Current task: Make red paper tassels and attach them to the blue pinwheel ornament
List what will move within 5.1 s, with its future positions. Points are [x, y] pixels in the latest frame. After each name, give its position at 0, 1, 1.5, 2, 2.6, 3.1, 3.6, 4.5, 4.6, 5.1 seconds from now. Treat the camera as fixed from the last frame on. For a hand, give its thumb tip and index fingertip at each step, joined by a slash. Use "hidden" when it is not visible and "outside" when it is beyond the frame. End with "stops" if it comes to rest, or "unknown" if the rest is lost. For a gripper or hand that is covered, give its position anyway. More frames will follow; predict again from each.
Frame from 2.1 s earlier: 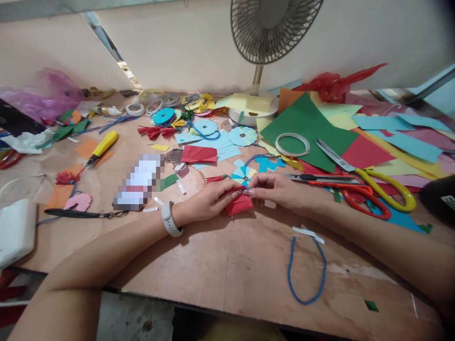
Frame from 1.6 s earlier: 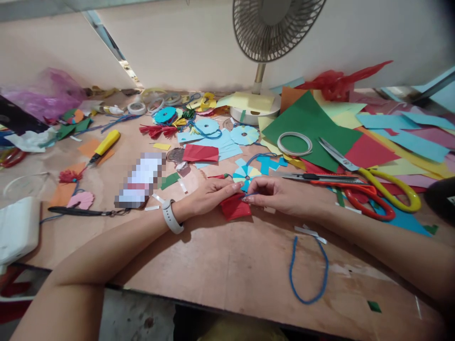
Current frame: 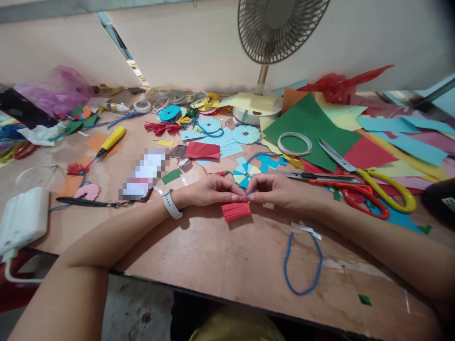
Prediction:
red fringed paper tassel: [236, 209] [236, 205] [237, 207] [236, 202] [237, 201] [238, 196] [240, 197] stops
left hand: [241, 201]/[245, 202] [241, 195]/[243, 197] [243, 200]/[248, 201] [244, 198]/[245, 198] [242, 192]/[243, 195] [242, 188]/[245, 190] [242, 190]/[246, 190] [244, 187]/[244, 186] [244, 188]/[245, 187] [238, 191]/[250, 191]
right hand: [246, 198]/[248, 198] [252, 182]/[246, 177] [249, 198]/[250, 203] [248, 193]/[249, 201] [249, 191]/[250, 198] [251, 188]/[249, 195] stops

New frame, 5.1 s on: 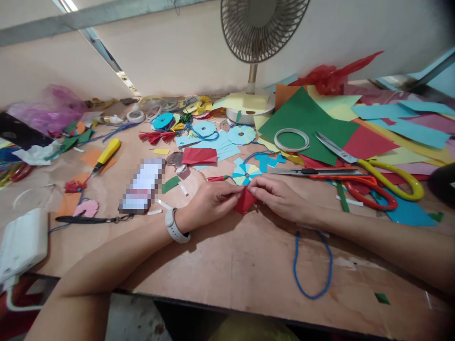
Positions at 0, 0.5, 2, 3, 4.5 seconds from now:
right hand: [250, 188]/[249, 197] [250, 190]/[251, 199] [256, 192]/[260, 200] [250, 189]/[258, 199] [251, 200]/[254, 201]

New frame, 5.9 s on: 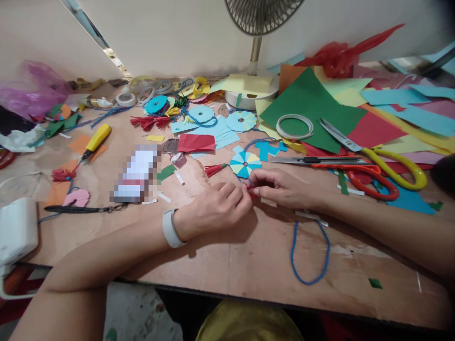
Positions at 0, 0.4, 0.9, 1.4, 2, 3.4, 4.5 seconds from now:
red fringed paper tassel: [251, 191] [252, 195] [241, 194] [244, 201] [243, 195] [252, 194] [246, 199]
left hand: [244, 200]/[243, 194] [245, 202]/[247, 195] [238, 178]/[240, 186] [247, 189]/[246, 191] [243, 184]/[243, 185] [244, 203]/[244, 196] [253, 187]/[246, 196]
right hand: [253, 193]/[255, 194] [254, 189]/[258, 195] [250, 183]/[254, 192] [251, 185]/[254, 193] [251, 185]/[252, 187] [251, 189]/[254, 194] [254, 181]/[255, 188]

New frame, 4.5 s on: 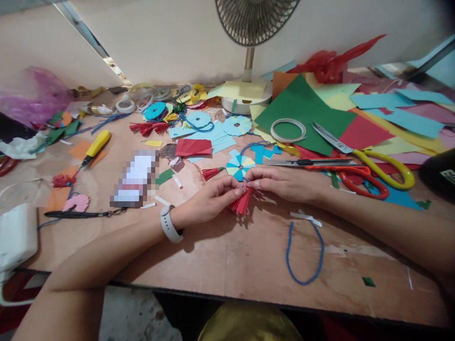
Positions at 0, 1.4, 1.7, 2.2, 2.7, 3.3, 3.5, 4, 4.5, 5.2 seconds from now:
red fringed paper tassel: [242, 202] [240, 191] [238, 196] [239, 190] [240, 190] [242, 198] [244, 200] [251, 204] [253, 201] [246, 200]
left hand: [248, 190]/[242, 199] [241, 181]/[238, 184] [244, 185]/[238, 191] [235, 185]/[239, 189] [236, 185]/[239, 190] [237, 194]/[236, 197] [237, 197]/[233, 203] [240, 205]/[240, 200] [242, 202]/[240, 197] [246, 192]/[245, 198]
right hand: [249, 184]/[250, 191] [250, 177]/[248, 169] [250, 182]/[243, 175] [255, 176]/[253, 174] [247, 183]/[249, 193] [246, 187]/[252, 197] [247, 191]/[255, 200] [248, 192]/[259, 202] [247, 188]/[256, 199] [248, 184]/[254, 197]

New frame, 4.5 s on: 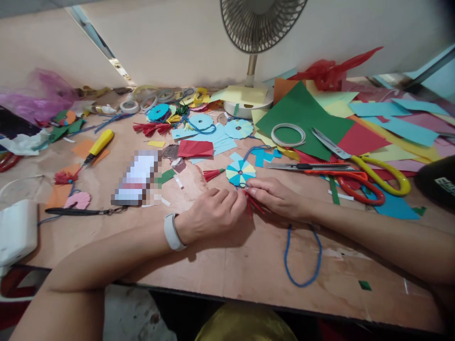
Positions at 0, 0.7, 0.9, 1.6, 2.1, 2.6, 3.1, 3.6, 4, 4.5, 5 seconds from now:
red fringed paper tassel: [252, 203] [246, 201] [247, 203] [242, 188] [244, 198] [244, 210] [245, 218] [249, 220] [243, 219] [245, 210] [242, 197]
left hand: [242, 203]/[240, 198] [246, 193]/[245, 200] [246, 196]/[246, 201] [238, 181]/[240, 187] [244, 188]/[243, 193] [247, 199]/[243, 207] [251, 206]/[245, 210] [252, 213]/[246, 216] [247, 207]/[241, 213] [248, 196]/[250, 206] [251, 202]/[250, 177]
right hand: [247, 190]/[256, 201] [248, 186]/[254, 199] [248, 187]/[255, 199] [247, 186]/[252, 197] [255, 170]/[253, 180] [256, 196]/[247, 194] [252, 199]/[250, 197] [248, 202]/[245, 201] [248, 200]/[247, 205] [250, 190]/[251, 196] [251, 183]/[251, 190]

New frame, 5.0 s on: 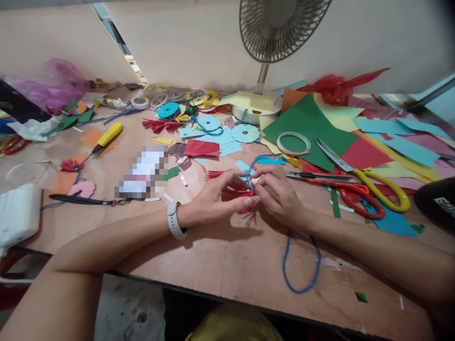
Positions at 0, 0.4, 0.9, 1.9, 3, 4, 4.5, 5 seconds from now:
red fringed paper tassel: [246, 199] [243, 206] [248, 200] [244, 195] [240, 195] [235, 182] [237, 182] [240, 185]
small green paper strip: [245, 115] [245, 115] [245, 115] [245, 115] [245, 108] [255, 169] [258, 171] [256, 174]
left hand: [256, 204]/[255, 180] [263, 218]/[259, 208] [255, 205]/[259, 204] [250, 188]/[248, 193] [249, 187]/[248, 196] [241, 172]/[241, 174] [240, 174]/[240, 175] [242, 178]/[244, 178]
right hand: [256, 186]/[255, 193] [254, 203]/[254, 208] [259, 196]/[257, 201] [264, 173]/[261, 181] [243, 110]/[247, 110] [255, 170]/[259, 169] [255, 173]/[260, 174] [254, 174]/[256, 182]

